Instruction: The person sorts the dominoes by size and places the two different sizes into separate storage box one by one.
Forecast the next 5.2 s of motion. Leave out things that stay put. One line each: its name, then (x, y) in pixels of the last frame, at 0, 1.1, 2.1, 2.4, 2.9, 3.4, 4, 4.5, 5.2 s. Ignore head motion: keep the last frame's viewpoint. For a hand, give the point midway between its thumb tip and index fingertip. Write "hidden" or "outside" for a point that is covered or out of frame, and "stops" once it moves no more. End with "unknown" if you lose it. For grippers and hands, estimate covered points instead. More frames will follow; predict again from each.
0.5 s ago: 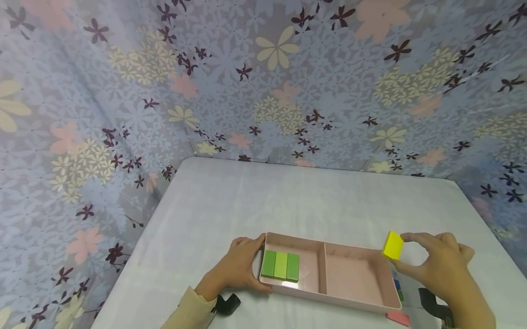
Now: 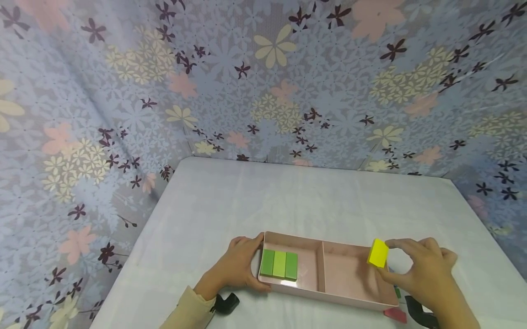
large yellow domino: (378, 254) (346, 268) (312, 265) (311, 266) (301, 267) stops
right hand: (386, 258) (351, 268) (320, 266) (317, 267) (308, 269) stops

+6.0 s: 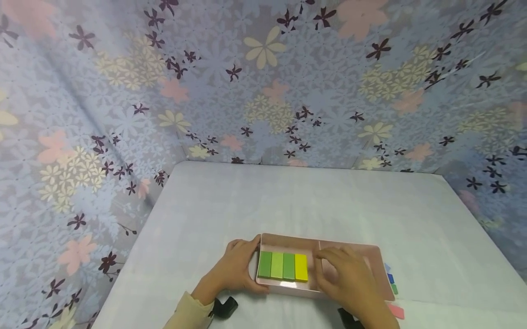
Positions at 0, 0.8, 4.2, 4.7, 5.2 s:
right hand: (321, 263) (359, 281) unknown

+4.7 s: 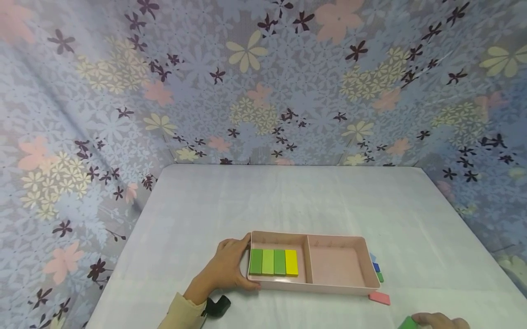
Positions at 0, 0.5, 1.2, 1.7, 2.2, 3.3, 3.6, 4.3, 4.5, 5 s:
small green domino: hidden (402, 304) (389, 281) (365, 270) (345, 263) (315, 258) (313, 259) stops

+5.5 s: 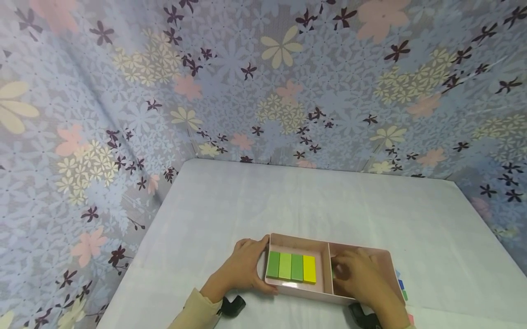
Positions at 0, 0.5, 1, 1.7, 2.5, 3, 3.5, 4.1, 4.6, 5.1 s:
small pink domino: (411, 319) (411, 319) (411, 319) (411, 319) (411, 319) (411, 319) (414, 316) (412, 315) (414, 311) (425, 288)
right hand: (335, 271) (335, 270) (347, 264) (386, 271) (414, 290) (416, 318) (411, 321) (408, 324) (410, 317) (420, 288)

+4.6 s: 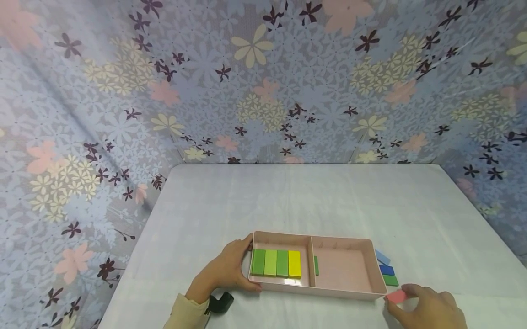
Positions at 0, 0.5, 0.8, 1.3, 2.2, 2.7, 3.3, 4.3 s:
small pink domino: (397, 297) (403, 273) (388, 266) (360, 264) (330, 259) (325, 260) (322, 263) (319, 263)
right hand: (400, 302) (406, 274) (390, 266) (365, 263) (337, 259) (329, 261) (325, 265) (321, 266)

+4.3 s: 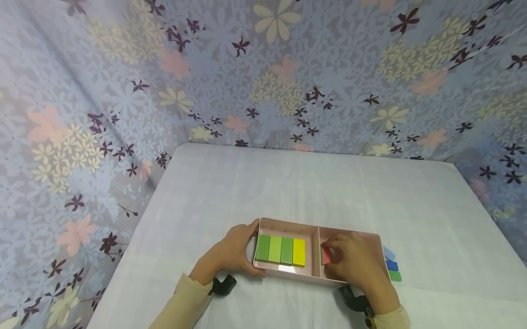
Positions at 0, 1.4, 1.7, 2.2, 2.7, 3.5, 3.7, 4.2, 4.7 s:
right hand: (328, 259) (351, 247) (372, 245) (400, 253) (405, 267) (403, 279) (404, 281) (403, 280) (405, 274)

